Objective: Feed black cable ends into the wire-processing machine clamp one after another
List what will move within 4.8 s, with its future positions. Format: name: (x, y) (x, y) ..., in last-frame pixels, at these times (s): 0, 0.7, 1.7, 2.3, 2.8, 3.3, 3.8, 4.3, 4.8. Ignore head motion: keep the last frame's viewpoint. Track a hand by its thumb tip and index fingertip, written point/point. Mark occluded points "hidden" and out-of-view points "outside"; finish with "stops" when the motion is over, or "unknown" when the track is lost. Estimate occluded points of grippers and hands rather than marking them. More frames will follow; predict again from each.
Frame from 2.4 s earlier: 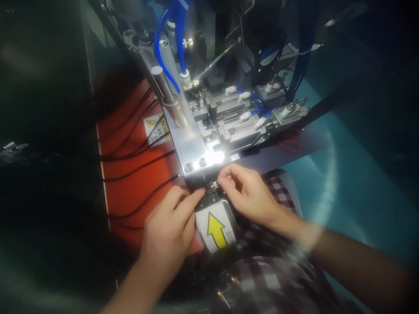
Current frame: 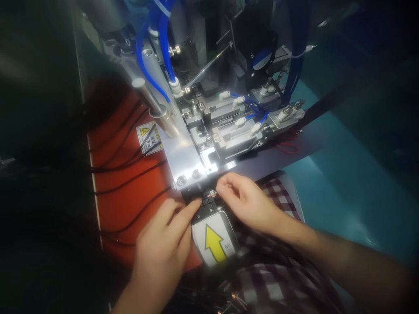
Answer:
left hand: (185, 215)/(197, 203) (186, 215)/(198, 202) (187, 214)/(197, 205) (186, 216)/(198, 206) (183, 218)/(198, 205) (181, 216)/(207, 194) (181, 216)/(208, 194) (185, 215)/(199, 203) (182, 213)/(192, 204)

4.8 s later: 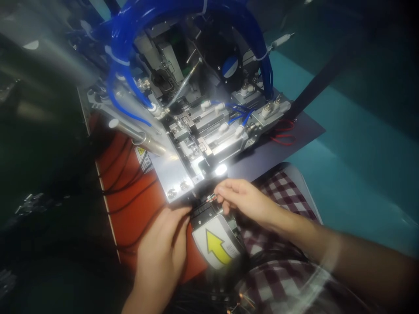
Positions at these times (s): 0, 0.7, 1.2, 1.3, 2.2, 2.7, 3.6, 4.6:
black cable with stripped end: (196, 208) (196, 209) (196, 210) (196, 210) (174, 233) (167, 241) (165, 244) (152, 217)
left hand: (183, 222)/(192, 212) (181, 223)/(192, 216) (181, 224)/(191, 217) (181, 225)/(191, 217) (159, 246)/(168, 238) (148, 254)/(156, 245) (144, 258)/(159, 248) (139, 225)/(153, 216)
right hand: (216, 191)/(218, 202) (215, 192)/(214, 199) (217, 193)/(218, 201) (221, 189)/(220, 198) (209, 198)/(216, 205) (207, 201)/(219, 207) (256, 213)/(265, 220) (258, 263)/(274, 272)

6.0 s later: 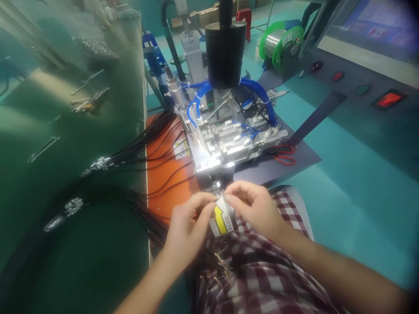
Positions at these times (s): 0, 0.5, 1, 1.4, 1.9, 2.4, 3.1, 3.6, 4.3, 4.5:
black cable with stripped end: (213, 203) (216, 217) (214, 209) (209, 204) (202, 213) (206, 209) (206, 210) (206, 209) (206, 213) (208, 214)
left hand: (214, 206)/(217, 206) (225, 227)/(220, 231) (221, 208)/(212, 211) (215, 203)/(212, 199) (206, 196)/(206, 204) (210, 199)/(209, 204) (212, 204)/(210, 209) (210, 201)/(207, 209) (211, 207)/(206, 212) (216, 213)/(215, 215)
right hand: (224, 198)/(225, 200) (221, 212)/(220, 219) (219, 204)/(221, 205) (215, 200)/(218, 205) (214, 201)/(216, 208) (211, 205)/(214, 207) (211, 202)/(216, 207) (210, 199)/(215, 207) (212, 202)/(213, 208) (212, 206)/(212, 211)

